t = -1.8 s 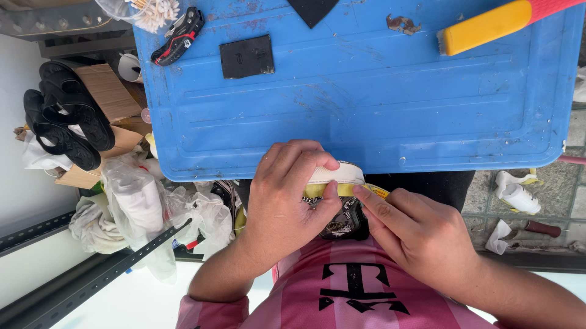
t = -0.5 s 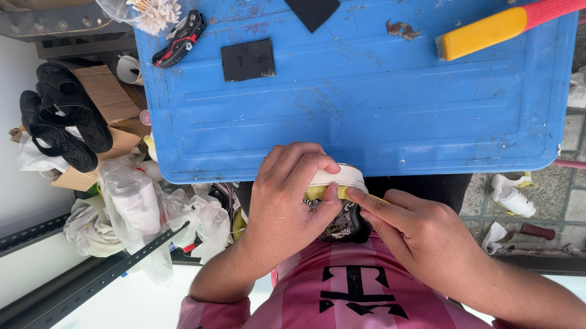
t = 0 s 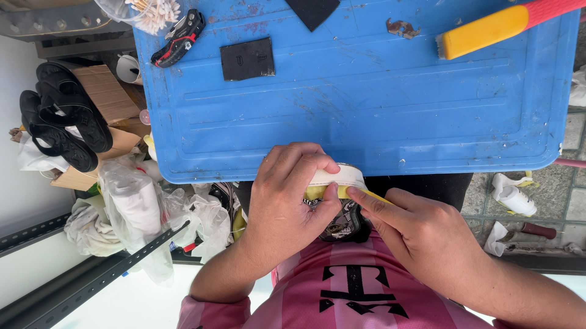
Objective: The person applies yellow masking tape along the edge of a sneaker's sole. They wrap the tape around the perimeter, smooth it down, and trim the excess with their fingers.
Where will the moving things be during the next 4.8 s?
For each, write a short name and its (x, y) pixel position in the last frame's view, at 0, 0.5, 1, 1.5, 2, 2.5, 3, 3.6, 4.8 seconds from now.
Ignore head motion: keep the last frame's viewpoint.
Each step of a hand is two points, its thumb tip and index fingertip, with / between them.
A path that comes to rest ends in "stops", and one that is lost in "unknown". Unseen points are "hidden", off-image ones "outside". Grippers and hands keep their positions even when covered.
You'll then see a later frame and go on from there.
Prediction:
black patterned sneaker with white sole: (338, 199) (338, 199) (336, 200) (324, 202) (323, 204) (334, 205) (341, 222) (325, 110) (311, 68)
roll of yellow masking tape: (377, 197) (374, 196) (377, 198) (376, 197) (372, 195) (392, 208) (405, 210) (382, 122) (351, 115)
left hand: (332, 187)/(330, 169) (333, 186)/(330, 167) (324, 191)/(332, 170) (297, 185)/(327, 169) (302, 200)/(321, 182) (335, 193)/(335, 157) (347, 203)/(330, 193) (285, 141)/(265, 106) (280, 124)/(250, 89)
right hand: (370, 220)/(351, 187) (368, 220)/(352, 188) (370, 222)/(347, 189) (375, 224)/(340, 186) (367, 220)/(338, 184) (372, 225)/(381, 187) (395, 227)/(404, 192) (379, 85)/(384, 68) (340, 76)/(357, 67)

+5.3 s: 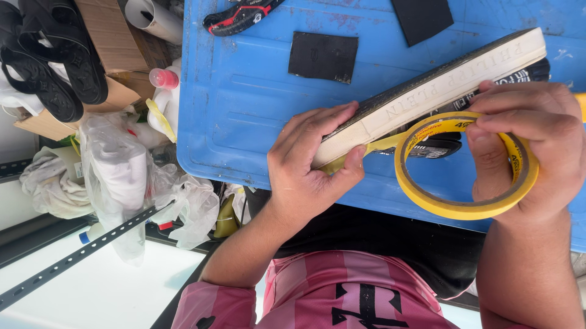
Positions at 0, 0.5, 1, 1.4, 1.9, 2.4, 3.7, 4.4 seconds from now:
black patterned sneaker with white sole: (428, 103) (429, 102) (429, 99) (427, 100) (430, 101) (436, 102) (442, 100) (448, 105)
roll of yellow masking tape: (466, 165) (462, 162) (471, 158) (474, 159) (482, 152) (480, 153) stops
left hand: (363, 147)/(349, 108) (364, 147)/(349, 111) (362, 146)/(348, 108) (365, 147)/(348, 115) (370, 156)/(351, 115) (373, 148)/(359, 113) (388, 148)/(360, 123) (392, 144)/(366, 123)
right hand: (467, 119)/(494, 119) (471, 118)/(490, 119) (482, 113)/(503, 122) (484, 118)/(503, 125) (498, 111)/(512, 121) (498, 111)/(511, 122) (493, 107)/(504, 111) (493, 109)/(503, 108)

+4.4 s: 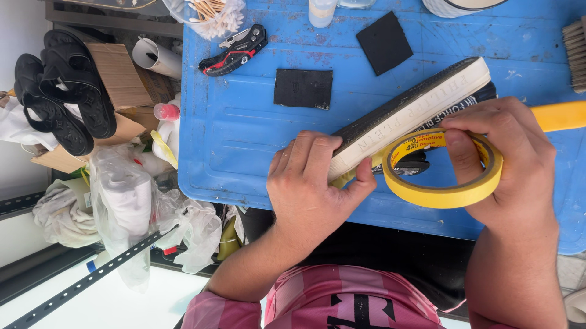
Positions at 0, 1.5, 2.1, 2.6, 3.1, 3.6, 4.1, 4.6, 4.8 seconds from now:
black patterned sneaker with white sole: (407, 123) (406, 149) (400, 150) (398, 151) (397, 153) (394, 152) (389, 150) (391, 152) (394, 153)
roll of yellow masking tape: (442, 168) (421, 207) (460, 197) (461, 197) (460, 194) (453, 190) (460, 193) (478, 191) (475, 189)
left hand: (364, 160)/(338, 142) (362, 166)/(365, 135) (368, 168)/(363, 135) (366, 172)/(364, 138) (372, 174)/(362, 142) (379, 167)/(362, 140) (380, 165)/(368, 137) (381, 172)/(372, 140) (382, 171)/(390, 134)
right hand: (448, 125)/(457, 124) (411, 182)/(422, 164) (462, 174)/(475, 172) (463, 179)/(482, 181) (477, 171)/(490, 177) (461, 178)/(484, 167) (461, 164)/(490, 175) (500, 163)/(519, 177) (501, 156)/(513, 173)

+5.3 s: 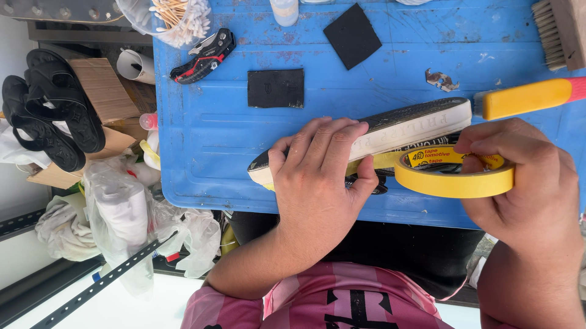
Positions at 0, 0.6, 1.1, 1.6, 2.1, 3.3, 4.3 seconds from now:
black patterned sneaker with white sole: (368, 145) (373, 145) (374, 144) (376, 151) stops
roll of yellow masking tape: (454, 171) (460, 184) (475, 180) (470, 200) (469, 201) (463, 198) (475, 198)
left hand: (366, 156)/(359, 126) (378, 157)/(368, 124) (373, 163)/(368, 132) (377, 172)/(367, 140) (376, 177)/(366, 150) (383, 169)/(371, 137) (393, 171)/(374, 140)
right hand: (465, 149)/(495, 141) (462, 153)/(475, 158) (491, 144)/(513, 143) (452, 174)/(486, 157) (467, 169)/(495, 172) (463, 161)/(473, 156) (479, 156)/(485, 156)

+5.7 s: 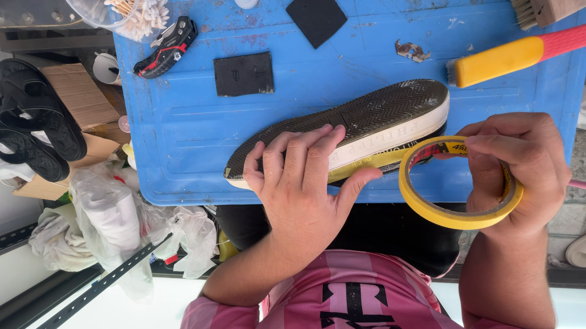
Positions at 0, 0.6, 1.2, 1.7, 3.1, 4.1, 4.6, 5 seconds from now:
roll of yellow masking tape: (461, 182) (462, 178) (463, 171) (462, 174) (474, 160) (494, 138) (497, 138) (497, 126)
left hand: (379, 171)/(336, 131) (378, 156)/(335, 130) (369, 149)/(337, 124) (386, 155)/(353, 118) (383, 142)/(351, 119) (383, 140)/(347, 125) (385, 142)/(347, 123) (387, 136)/(347, 127)
right hand: (473, 135)/(477, 142) (481, 135)/(483, 143) (481, 134)/(483, 139) (449, 141)/(492, 135) (461, 129)/(495, 132) (479, 117)/(512, 117) (485, 113)/(520, 116) (484, 118)/(534, 97)

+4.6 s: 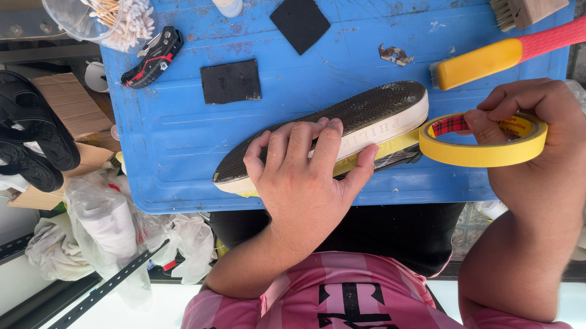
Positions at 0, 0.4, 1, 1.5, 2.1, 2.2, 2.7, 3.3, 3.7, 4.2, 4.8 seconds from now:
black patterned sneaker with white sole: (331, 140) (325, 142) (329, 139) (334, 138) (332, 141) (333, 141) (335, 141) (338, 140) (337, 139) (340, 140) (330, 166)
roll of yellow masking tape: (483, 139) (483, 127) (479, 119) (479, 118) (482, 122) (482, 121) (480, 138) (480, 135) (478, 131) stops
left hand: (371, 146)/(333, 128) (374, 140)/(333, 133) (394, 132)/(365, 100) (383, 111)/(370, 95) (376, 133)/(374, 97) (385, 129)/(371, 99) (399, 141)/(368, 108) (398, 146)/(371, 113) (398, 146)/(370, 113) (417, 143)/(371, 115) (428, 132)/(417, 106)
right hand: (470, 114)/(504, 117) (470, 119)/(517, 98) (465, 110)/(514, 100) (468, 109)/(511, 103) (466, 112)/(510, 105) (466, 111)/(511, 102) (463, 115)/(514, 120) (468, 113)/(515, 119) (467, 109)/(512, 113) (468, 100)/(509, 106) (466, 116)/(526, 98)

